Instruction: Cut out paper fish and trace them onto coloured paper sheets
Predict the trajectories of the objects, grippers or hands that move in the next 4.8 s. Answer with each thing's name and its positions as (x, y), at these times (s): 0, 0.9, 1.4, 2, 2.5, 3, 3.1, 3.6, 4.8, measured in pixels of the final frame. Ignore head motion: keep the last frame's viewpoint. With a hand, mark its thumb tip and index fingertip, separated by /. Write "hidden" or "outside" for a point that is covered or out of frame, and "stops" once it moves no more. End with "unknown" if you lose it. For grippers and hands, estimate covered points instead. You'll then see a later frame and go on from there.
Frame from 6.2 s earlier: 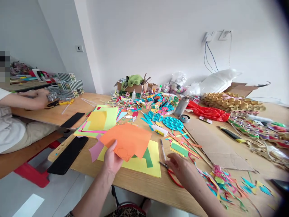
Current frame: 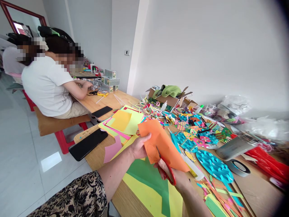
large orange paper sheet: (161, 143) (162, 146) (162, 146) (162, 146) (163, 149) (154, 133) (151, 130) (154, 135) (155, 138)
red-handled scissors: (166, 166) (166, 168) (166, 167) (164, 168) (166, 168) (164, 166) (164, 166) (161, 165) (160, 164)
left hand: (151, 134)/(161, 138) (153, 136)/(162, 142) (153, 135)/(163, 143) (153, 136)/(163, 143) (153, 136)/(161, 140) (145, 127)/(154, 128) (143, 126)/(153, 125) (146, 131)/(161, 132) (149, 135)/(160, 135)
right hand: (157, 159)/(159, 172) (154, 161)/(164, 178) (157, 159)/(158, 170) (157, 160)/(161, 177) (156, 159)/(166, 176) (160, 155)/(154, 167) (158, 156)/(154, 168) (152, 155)/(156, 170) (153, 153)/(156, 169)

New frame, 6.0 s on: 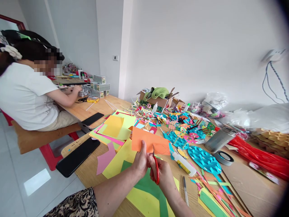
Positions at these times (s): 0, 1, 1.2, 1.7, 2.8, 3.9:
large orange paper sheet: (150, 142) (148, 139) (147, 139) (146, 138) (148, 137) (155, 165)
red-handled scissors: (155, 165) (156, 165) (155, 166) (175, 156) (245, 213) outside
small orange paper piece: hidden hidden (159, 149) (172, 148) (212, 194) (217, 208)
right hand: (148, 156)/(150, 170) (149, 155)/(151, 170) (148, 156)/(152, 170) (163, 147)/(169, 150) (217, 193)/(228, 200) (219, 212)/(221, 213)

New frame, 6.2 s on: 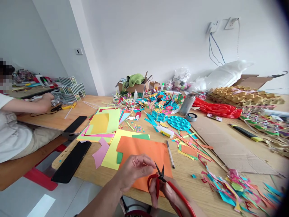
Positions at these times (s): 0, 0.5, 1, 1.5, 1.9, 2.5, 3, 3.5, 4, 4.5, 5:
red-handled scissors: (165, 186) (156, 178) (146, 167) (146, 165) (148, 166) (148, 165) (148, 168) (148, 168) (147, 174) (145, 180) (143, 181)
left hand: (155, 169)/(156, 171) (153, 164)/(154, 169) (146, 151)/(144, 157) (147, 151)/(145, 156) (148, 153)/(147, 157) (149, 152)/(147, 155) (150, 155)/(148, 158) (151, 154)/(148, 157) (153, 160)/(151, 163) (152, 167)/(150, 169) (151, 169)/(149, 170)
right hand: (162, 185)/(151, 192) (159, 186)/(145, 186) (153, 154)/(152, 156) (148, 145)/(148, 150) (151, 148)/(151, 153) (152, 146)/(151, 151) (155, 148)/(153, 153) (162, 145)/(163, 151) (156, 148)/(154, 149) (158, 160)/(153, 163) (158, 164)/(153, 167)

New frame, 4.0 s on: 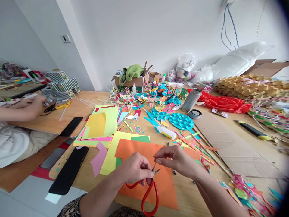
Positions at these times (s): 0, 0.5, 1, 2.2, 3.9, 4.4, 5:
red-handled scissors: (147, 187) (145, 194) (142, 195) (142, 188) (189, 185) stops
left hand: (154, 176)/(151, 179) (152, 185)/(150, 188) (151, 186)/(149, 187) (150, 175)/(146, 177) (138, 163)/(138, 162) (128, 160)/(128, 161) (118, 157)/(121, 162)
right hand: (157, 160)/(154, 161) (158, 175)/(153, 178) (159, 179)/(154, 183) (171, 174)/(173, 181) unknown

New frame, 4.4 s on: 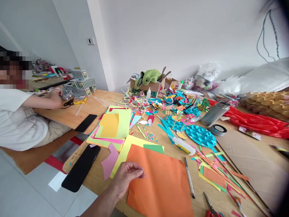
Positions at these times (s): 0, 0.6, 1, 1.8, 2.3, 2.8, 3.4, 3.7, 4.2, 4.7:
large orange paper sheet: (159, 181) (157, 180) (159, 179) (158, 173) (149, 175) (151, 178) stops
small orange paper piece: (214, 177) (214, 177) (214, 177) (214, 177) (214, 177) (214, 177) (214, 177) (214, 174) (213, 169) (214, 176)
left hand: (144, 171)/(142, 171) (133, 164)/(134, 170) (121, 167)/(124, 166) (115, 168)/(119, 166) (120, 176)/(125, 171) (132, 186)/(135, 188) (145, 179)/(143, 186) (167, 183)/(164, 187) (169, 181)/(165, 186) (165, 181)/(162, 185)

